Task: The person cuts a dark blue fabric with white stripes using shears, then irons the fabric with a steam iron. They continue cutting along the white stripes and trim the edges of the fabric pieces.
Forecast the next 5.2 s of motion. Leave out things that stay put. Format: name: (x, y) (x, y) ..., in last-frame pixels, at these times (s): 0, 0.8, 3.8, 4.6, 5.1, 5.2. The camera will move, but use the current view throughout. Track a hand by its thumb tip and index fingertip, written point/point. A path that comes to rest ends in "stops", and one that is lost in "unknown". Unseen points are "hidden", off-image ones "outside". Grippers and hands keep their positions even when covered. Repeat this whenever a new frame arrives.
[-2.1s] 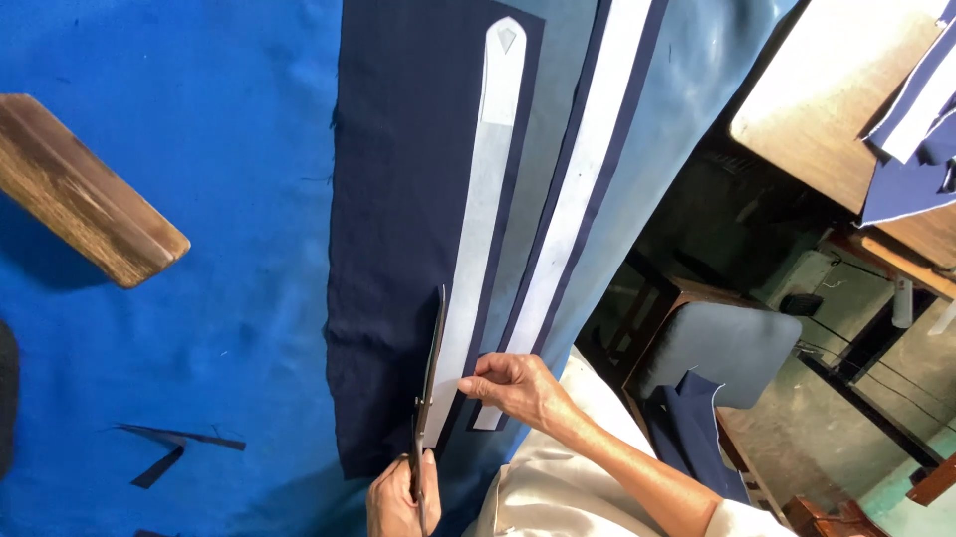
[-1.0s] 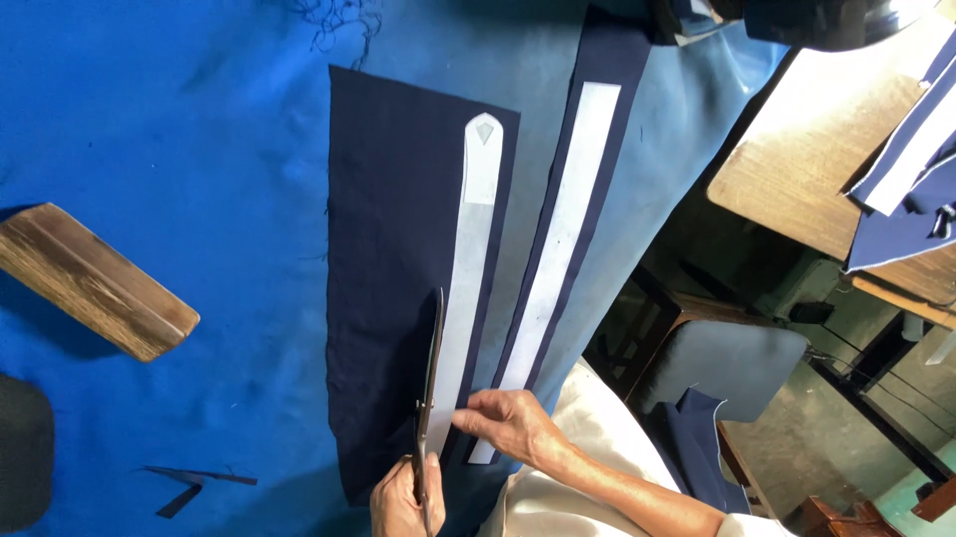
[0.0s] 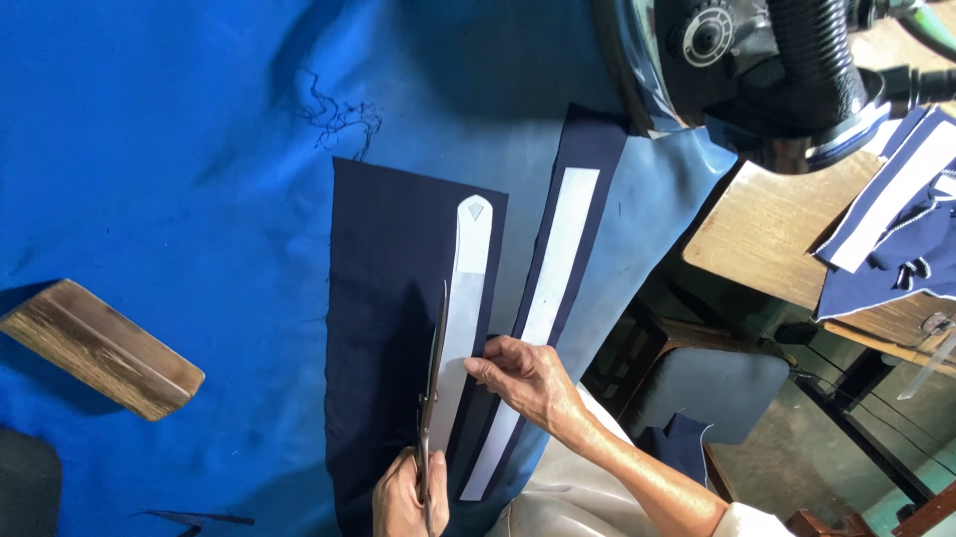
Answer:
large metal shears: (427, 400) (430, 375) (305, 521) stops
navy strip with pointed white stripe: (463, 328) (460, 327) hidden (309, 255) (262, 221) (262, 221)
navy strip with square-ended white stripe: (541, 313) (541, 313) (352, 508) (354, 492) stops
wooden tailor's clapper block: (102, 349) (102, 349) (102, 349) (133, 317) (147, 302) (148, 324)
left hand: (437, 454)/(435, 473) (440, 433)/(434, 463) outside (49, 428)/outside (163, 363)/(23, 399) (134, 399)/(2, 436)

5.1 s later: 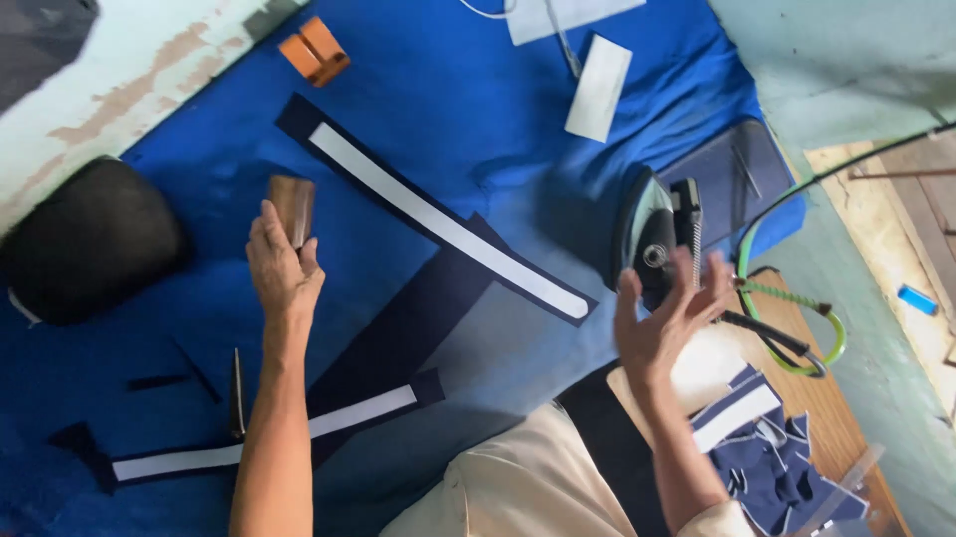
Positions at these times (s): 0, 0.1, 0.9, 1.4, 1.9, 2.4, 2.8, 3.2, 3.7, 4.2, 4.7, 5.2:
large metal shears: (239, 418) (239, 418) (239, 418) (239, 418) (239, 418) (239, 418) (239, 418) (239, 418) (239, 418) (206, 509) (229, 466) (345, 502)
navy strip with square-ended white stripe: (317, 425) (317, 425) (317, 425) (317, 425) (317, 425) (280, 416) (288, 427) (364, 408) (414, 438) (385, 453) (384, 457) (400, 473)
wooden tailor's clapper block: (290, 212) (278, 223) (84, 220) (84, 220) (84, 220) (84, 220) (84, 220) (84, 220) hidden hidden hidden hidden
steam iron with hoses: (660, 239) (660, 239) (565, 307) (561, 347) stops
left hand: (311, 239)/(261, 204) (289, 244)/(239, 212) (308, 378)/(306, 364) (352, 451)/(350, 437) (173, 471)/(206, 488) (179, 481)/(186, 483) (322, 488)/(298, 465) outside (242, 536)/(241, 527) (255, 513)/(248, 498) (235, 501)/(222, 494) outside
right hand: (628, 278)/(677, 255) (646, 244)/(713, 221) (557, 335)/(578, 307) (461, 366)/(456, 361) (301, 522)/(310, 508) (269, 463)/(272, 442) (229, 478)/(252, 458) (291, 430)/(283, 402) (452, 424)/(446, 425) outside (402, 442)/(403, 434) (427, 455)/(428, 444)

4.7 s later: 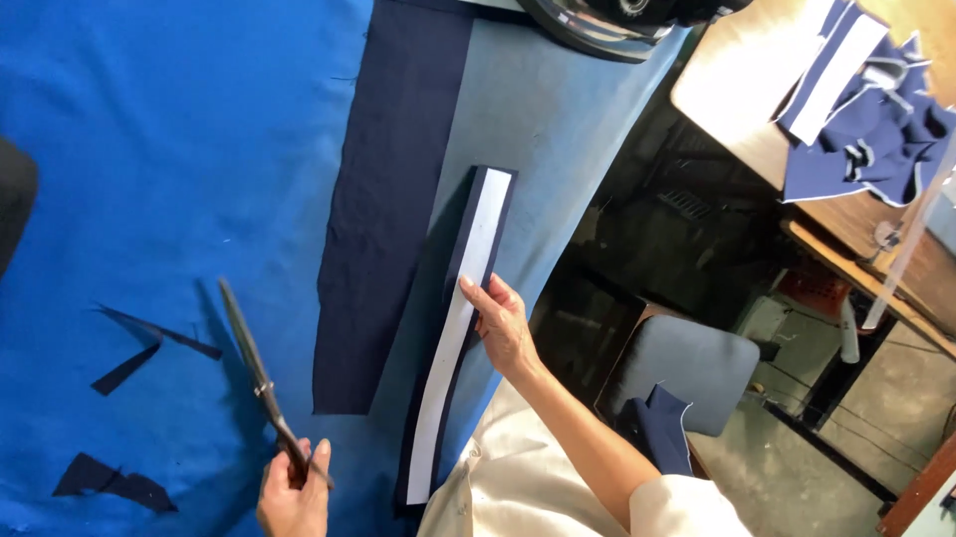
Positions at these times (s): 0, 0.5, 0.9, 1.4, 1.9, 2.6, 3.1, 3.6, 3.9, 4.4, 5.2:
large metal shears: (266, 394) (412, 405) (439, 400) (462, 402) (473, 402) (476, 402) (469, 405) (461, 407) (457, 401) stops
navy strip with square-ended white stripe: (454, 331) (484, 331) (504, 327) (537, 343) (538, 357) (537, 355) (525, 361) (519, 364) (510, 369) (509, 368) (528, 350)
left hand: (320, 447)/(302, 448) (413, 451)/(409, 470) (438, 453)/(426, 457) (453, 461)/(448, 465) (468, 461)/(464, 470) (479, 453)/(471, 473) (466, 456)/(463, 465) (450, 457)/(446, 488) (453, 457)/(450, 468) (449, 451)/(446, 475) (456, 453)/(452, 462)
right hand: (466, 285)/(462, 281) (503, 287)/(498, 280) (526, 288)/(514, 270) (576, 309)/(562, 289) (593, 329)/(573, 301) (592, 327)/(572, 295) (578, 331)/(559, 302) (567, 333)/(548, 299) (557, 339)/(539, 304) (555, 335)/(535, 305) (596, 292)/(574, 265)

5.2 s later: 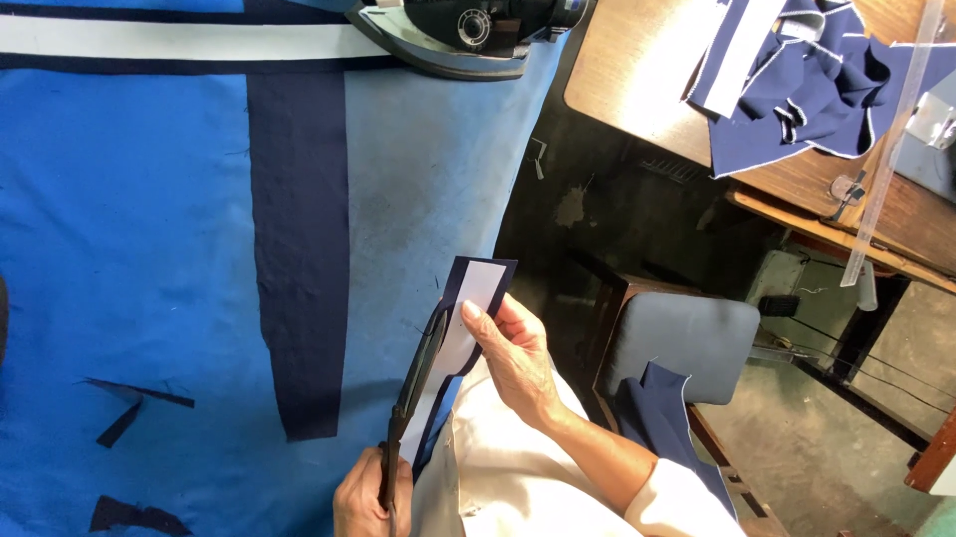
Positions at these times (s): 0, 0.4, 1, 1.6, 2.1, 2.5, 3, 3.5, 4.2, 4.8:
large metal shears: (402, 413) (404, 408) (404, 408) (403, 399) (400, 397) (403, 398) (376, 403) (221, 463) (231, 473) (231, 473)
navy strip with square-ended white stripe: (444, 367) (446, 366) (438, 366) (430, 377) (425, 381) (427, 381) (430, 369) (430, 348) (528, 385) (597, 250)
left hand: (402, 464)/(400, 472) (404, 461)/(405, 466) (400, 457)/(395, 481) (399, 449)/(397, 464) (399, 449)/(394, 469) (399, 446)/(388, 478) (379, 450)/(383, 481) (286, 476)/(271, 514) (470, 312)/(460, 283) (488, 300)/(485, 291)
right hand: (472, 315)/(459, 287) (472, 317)/(459, 288) (464, 317)/(451, 289) (456, 326)/(444, 300) (452, 330)/(439, 303) (453, 331)/(440, 305) (468, 303)/(453, 290) (512, 246)/(507, 234) (609, 280)/(594, 284) (625, 104)/(601, 110)

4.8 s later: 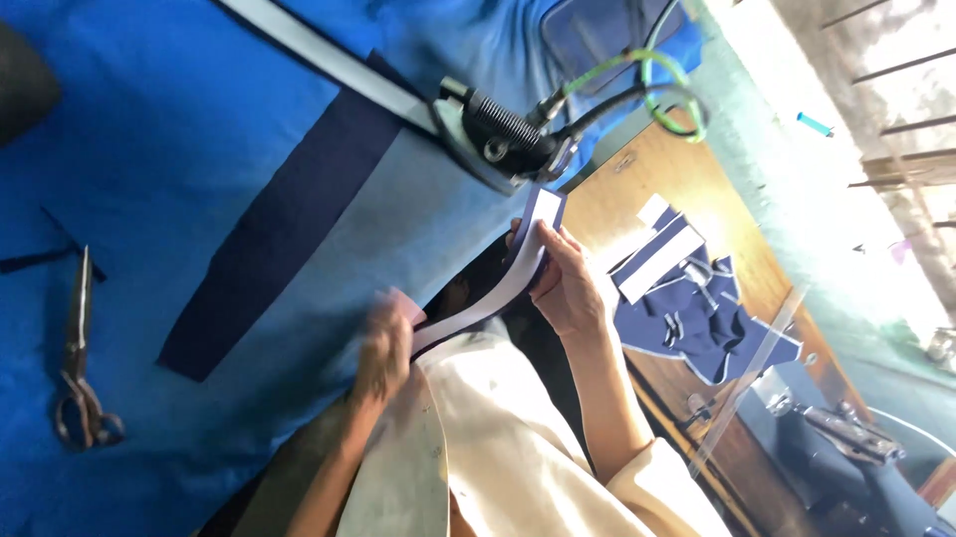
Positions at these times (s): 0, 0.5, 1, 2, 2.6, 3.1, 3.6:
navy strip with square-ended white stripe: (485, 306) (600, 287) (608, 270) (614, 275) stops
plain navy fabric piece: (284, 216) (284, 216) (284, 216) (226, 213) (281, 280) (304, 246) (289, 235)
left hand: (396, 318)/(399, 311) (514, 359)/(503, 347) (490, 232)/(484, 216) (61, 209)/(71, 185) (203, 392)/(218, 398) (271, 372)/(268, 385) (216, 385)/(215, 386)
right hand: (539, 221)/(526, 219) (702, 222)/(689, 214) (740, 325)/(742, 334) (278, 268)/(286, 259) (323, 172)/(317, 148) (339, 160)/(353, 117) (381, 285)/(381, 281)

